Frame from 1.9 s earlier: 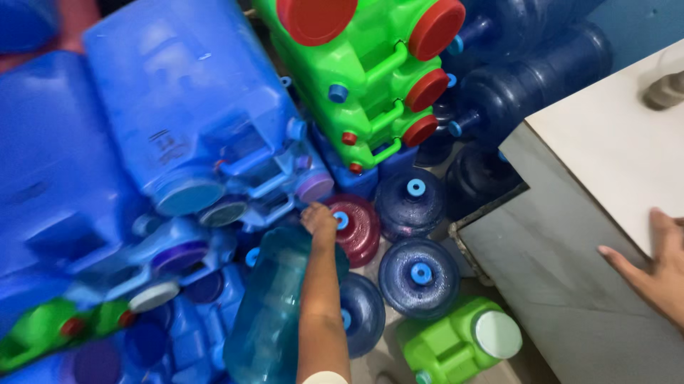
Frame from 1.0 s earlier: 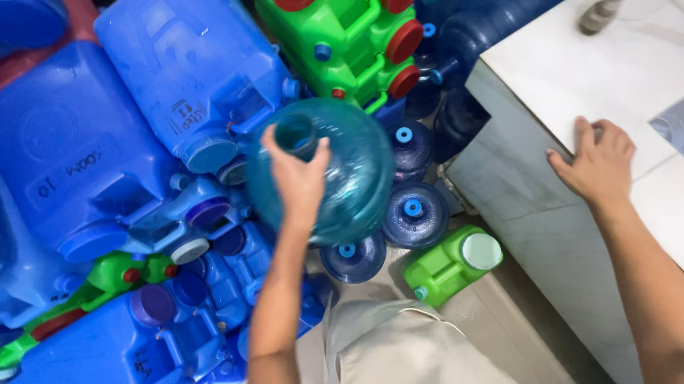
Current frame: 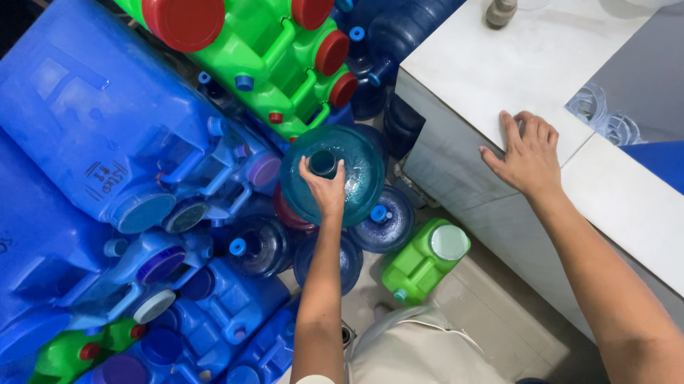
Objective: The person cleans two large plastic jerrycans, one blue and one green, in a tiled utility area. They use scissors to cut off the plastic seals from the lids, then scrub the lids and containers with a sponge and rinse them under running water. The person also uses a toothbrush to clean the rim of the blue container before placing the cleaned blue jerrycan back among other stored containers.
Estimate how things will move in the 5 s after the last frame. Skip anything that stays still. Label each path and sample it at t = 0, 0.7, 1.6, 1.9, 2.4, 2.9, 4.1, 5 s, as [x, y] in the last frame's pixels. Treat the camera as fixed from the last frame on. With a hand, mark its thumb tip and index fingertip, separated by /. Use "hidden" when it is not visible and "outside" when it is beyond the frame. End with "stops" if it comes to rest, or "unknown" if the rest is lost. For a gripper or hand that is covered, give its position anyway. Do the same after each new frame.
teal round water jug: [333, 176] [335, 176] [327, 188] stops
dark blue round water jug with light blue cap: [383, 220] [384, 228] [382, 241] stops
left hand: [342, 162]/[302, 156] [341, 196]/[299, 173] [334, 205]/[292, 188] [449, 227]/[455, 201] outside outside outside outside
right hand: [483, 152]/[507, 114] [369, 229]/[383, 208] [382, 229]/[398, 197] [525, 254]/[509, 244] outside outside outside outside

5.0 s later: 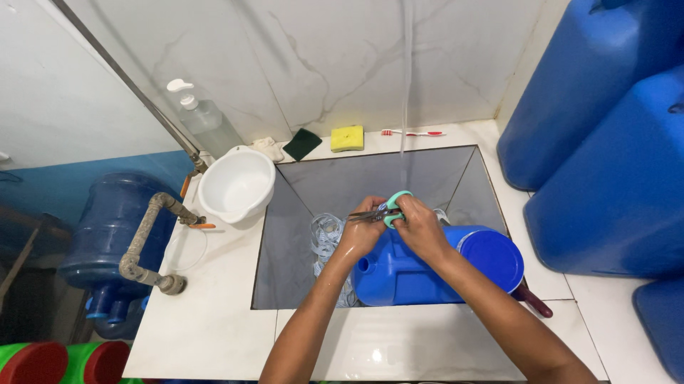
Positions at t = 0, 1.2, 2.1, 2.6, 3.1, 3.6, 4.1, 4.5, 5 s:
blue plastic jerrycan: [427, 269] [427, 269] [365, 271] [339, 274] [342, 273] [346, 275] stops
small blue cap: [381, 209] [381, 208] [232, 266] stops
large blue screw lid: [491, 261] [491, 261] [491, 261] [355, 272] [352, 269] [350, 271] [343, 225] [389, 208] [406, 202]
scissors with mint green handles: [383, 213] [441, 176] [416, 234] [343, 239] [361, 187] [345, 238] [369, 187] [418, 224] [450, 213]
small plastic cap seal: [382, 208] [409, 195] hidden hidden hidden hidden hidden hidden hidden
long printed plastic lid seal: [465, 240] [465, 240] [465, 240] [366, 296] [372, 267] [364, 296] [317, 216] [383, 187] [400, 180]
left hand: [387, 218]/[386, 204] [386, 212]/[382, 207] [306, 231]/[308, 227] [331, 270]/[327, 259] [347, 254]/[331, 242] [341, 269]/[321, 259] [335, 234]/[328, 221] [387, 199]/[380, 186] [402, 193]/[397, 181]
right hand: [395, 217]/[398, 208] [427, 182]/[427, 180] [409, 236]/[412, 231] [336, 239]/[343, 233] [357, 184]/[350, 191] [340, 240]/[342, 228] [358, 194]/[358, 194] [424, 219]/[416, 251] [457, 208]/[438, 242]

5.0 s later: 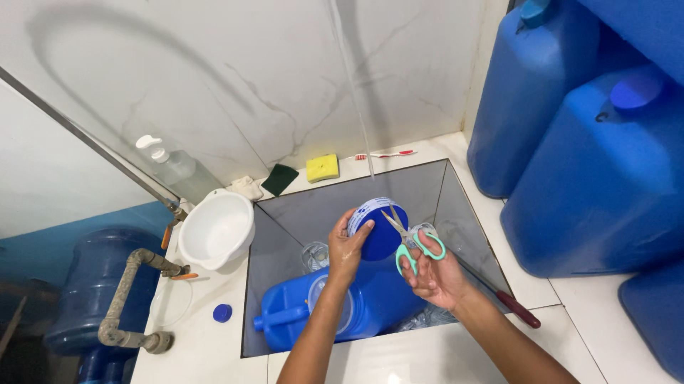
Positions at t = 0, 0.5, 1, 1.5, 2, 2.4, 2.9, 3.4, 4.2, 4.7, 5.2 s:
large blue screw lid: [378, 228] [372, 228] [386, 244] [372, 232] [362, 231] [326, 214] [336, 221] [372, 212] [200, 255] hidden hidden
scissors with mint green handles: [411, 240] [403, 246] [410, 223] [377, 219] [414, 176] [419, 179] [429, 147] [436, 146] stops
yellow and green sponge: [323, 167] [323, 167] [323, 167] [323, 167] [323, 167] [323, 167] [323, 167] [323, 167] [199, 166] [180, 146] [207, 154]
long printed plastic lid seal: [369, 209] [365, 217] [378, 228] [369, 224] [394, 206] [375, 217] hidden hidden hidden hidden hidden
left hand: [372, 221]/[366, 210] [373, 229]/[364, 217] [386, 237]/[379, 225] [371, 239]/[367, 226] [352, 251]/[348, 242] [318, 241]/[309, 227] [323, 222]/[330, 225] [368, 201]/[375, 209] [209, 249]/[199, 239] [164, 170]/[143, 139] [173, 178]/[144, 145]
right hand: [423, 231]/[409, 267] [400, 246]/[402, 268] [402, 236]/[408, 216] [390, 223]/[391, 212] [412, 187]/[416, 183] [414, 187]/[422, 184] [434, 150]/[434, 146] [362, 199]/[360, 202] [202, 160]/[200, 163] [187, 135]/[183, 132] [215, 145]/[210, 140]

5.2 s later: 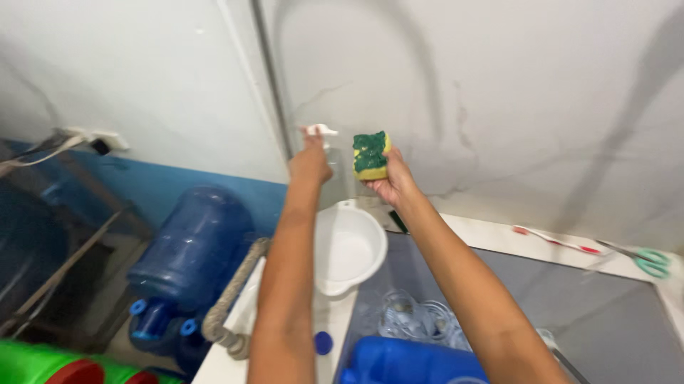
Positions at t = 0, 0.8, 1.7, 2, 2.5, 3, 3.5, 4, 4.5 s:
large blue screw lid: hidden [523, 295] [524, 288] [545, 300] [380, 295] [304, 337] stops
yellow and green sponge: [371, 156] [507, 305] [522, 289] [536, 287] [576, 282] [475, 317] [521, 345] [452, 323] [550, 273]
translucent inner lid: outside outside outside outside outside outside outside [438, 311] [307, 316]
left hand: [323, 166]/[312, 121] [483, 279]/[497, 277] [487, 259]/[523, 267] [506, 269]/[546, 277] [403, 306]/[373, 273] [455, 373]/[448, 354] [439, 354]/[434, 346] [422, 312]/[420, 296] [314, 342]/[297, 319]
right hand: [384, 149]/[377, 141] [516, 292]/[511, 286] [519, 279]/[518, 272] [529, 298]/[526, 286] [582, 265]/[554, 260] [475, 313]/[476, 304] [525, 336]/[516, 312] [462, 324]/[456, 317] [558, 275]/[549, 246]

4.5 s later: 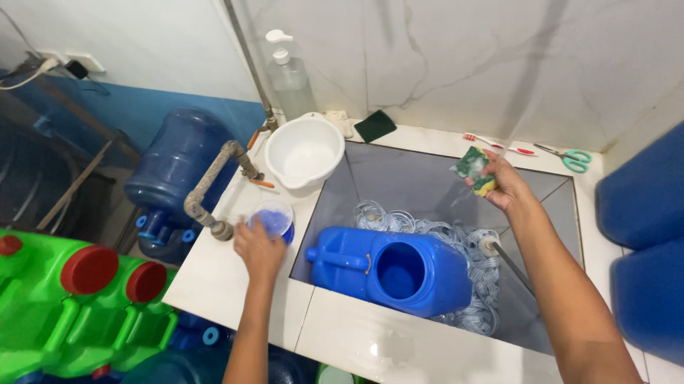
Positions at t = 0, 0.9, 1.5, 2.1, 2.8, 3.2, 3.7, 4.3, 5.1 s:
blue plastic jerrycan: [390, 271] [433, 247] [422, 230] [432, 227] [393, 232] [390, 232] [393, 235] [417, 242] [414, 240]
yellow and green sponge: [476, 171] [441, 197] [436, 169] [410, 217] [384, 266] [407, 252] [415, 250] [446, 159] [421, 164]
left hand: [275, 234]/[260, 217] [418, 224]/[414, 218] [405, 214]/[393, 206] [428, 202]/[411, 204] [352, 206]/[345, 220] [349, 205]/[342, 219] [354, 203]/[344, 213] [417, 213]/[403, 218] [410, 202]/[398, 185]
right hand: [483, 172]/[480, 150] [434, 188]/[445, 192] [437, 186]/[436, 173] [407, 242]/[402, 234] [394, 274]/[388, 268] [404, 265]/[410, 242] [412, 260]/[417, 239] [452, 162]/[449, 155] [418, 169]/[424, 160]

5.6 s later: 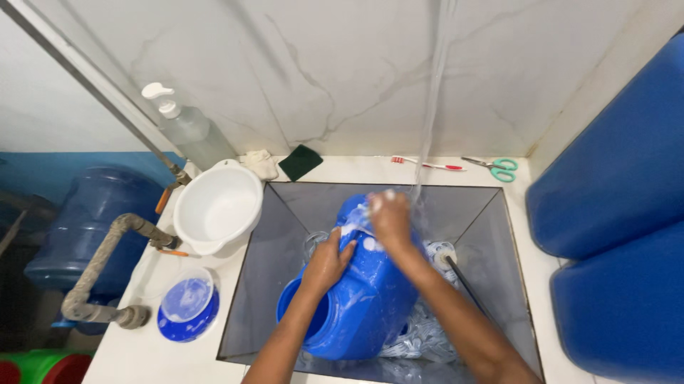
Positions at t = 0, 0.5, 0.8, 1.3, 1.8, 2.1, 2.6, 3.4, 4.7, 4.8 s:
blue plastic jerrycan: [355, 279] [344, 293] [342, 281] [352, 276] [344, 274] [351, 275] [382, 274] stops
yellow and green sponge: [376, 205] [351, 228] [409, 235] [412, 250] [389, 245] [392, 239] [398, 228] [406, 199] hidden hidden
left hand: [355, 241]/[342, 225] [341, 280]/[332, 257] [317, 253]/[308, 242] [310, 228]/[299, 225] [315, 225]/[301, 222] [342, 229]/[329, 216] [366, 225]/[356, 219] [391, 247]/[380, 243] [361, 250]/[361, 240] [360, 250]/[359, 240]
right hand: [369, 199]/[372, 201] [363, 229]/[348, 225] [411, 235]/[415, 231] [404, 243]/[412, 235] [380, 253]/[383, 238] [340, 252]/[341, 247] [413, 243]/[388, 224] [410, 213]/[413, 197] [386, 252]/[414, 239] [405, 273]/[429, 245]

